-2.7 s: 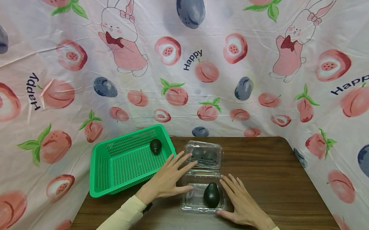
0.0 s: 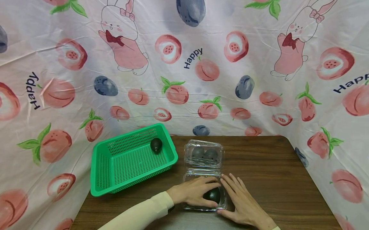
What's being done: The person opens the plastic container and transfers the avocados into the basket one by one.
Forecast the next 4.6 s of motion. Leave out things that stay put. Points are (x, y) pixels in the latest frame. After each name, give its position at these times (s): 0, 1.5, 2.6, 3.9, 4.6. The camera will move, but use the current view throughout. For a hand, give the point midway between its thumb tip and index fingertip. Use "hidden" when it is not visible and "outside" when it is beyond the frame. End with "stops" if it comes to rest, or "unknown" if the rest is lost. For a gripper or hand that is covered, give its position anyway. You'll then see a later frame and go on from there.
dark green avocado: (212, 195) (211, 195) (207, 189) (198, 174) (188, 166)
left hand: (213, 193) (209, 194) (206, 188) (197, 173) (187, 164)

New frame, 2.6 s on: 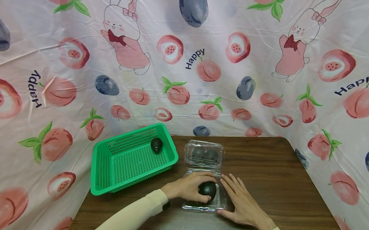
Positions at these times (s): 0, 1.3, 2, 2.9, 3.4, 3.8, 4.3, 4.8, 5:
dark green avocado: (208, 190) (198, 175) (188, 166) (171, 155) (164, 152) (159, 150) (154, 148) (150, 147) (148, 147)
left hand: (207, 188) (197, 173) (187, 164) (170, 153) (162, 150) (157, 148) (152, 146) (147, 144) (146, 144)

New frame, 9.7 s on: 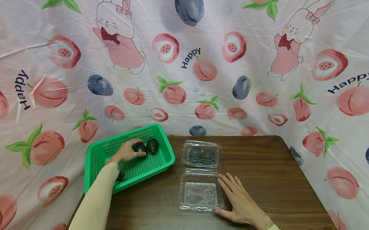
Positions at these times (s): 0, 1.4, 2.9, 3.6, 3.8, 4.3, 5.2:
left hand: (139, 146) (140, 142) (159, 157) (177, 182) (180, 185) (183, 192) (181, 193)

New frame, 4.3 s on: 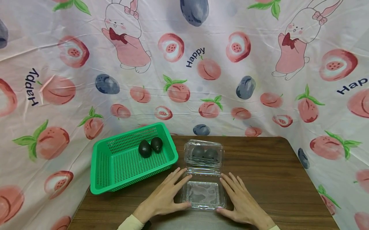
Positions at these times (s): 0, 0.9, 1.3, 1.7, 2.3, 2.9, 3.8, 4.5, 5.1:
clear plastic clamshell container: (204, 177) (204, 177) (206, 178) (209, 178) (218, 178) (228, 176) (239, 171) (247, 169) (254, 164)
left hand: (185, 188) (183, 190) (185, 192) (189, 193) (198, 193) (209, 191) (222, 185) (231, 178) (238, 173)
right hand: (211, 192) (212, 192) (214, 193) (219, 193) (227, 192) (236, 188) (248, 184) (257, 178) (263, 174)

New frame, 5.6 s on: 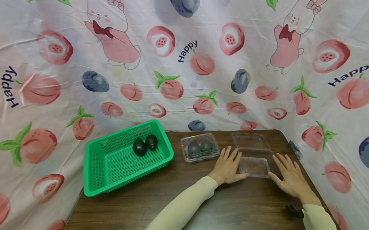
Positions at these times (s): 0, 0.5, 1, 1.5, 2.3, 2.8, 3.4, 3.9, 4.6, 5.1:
left hand: (238, 163) (240, 158) (240, 157) (242, 157) (237, 155) unknown
right hand: (263, 164) (265, 161) (267, 159) (267, 157) (260, 155) (249, 154) (233, 154) (220, 153) (208, 151) (205, 150)

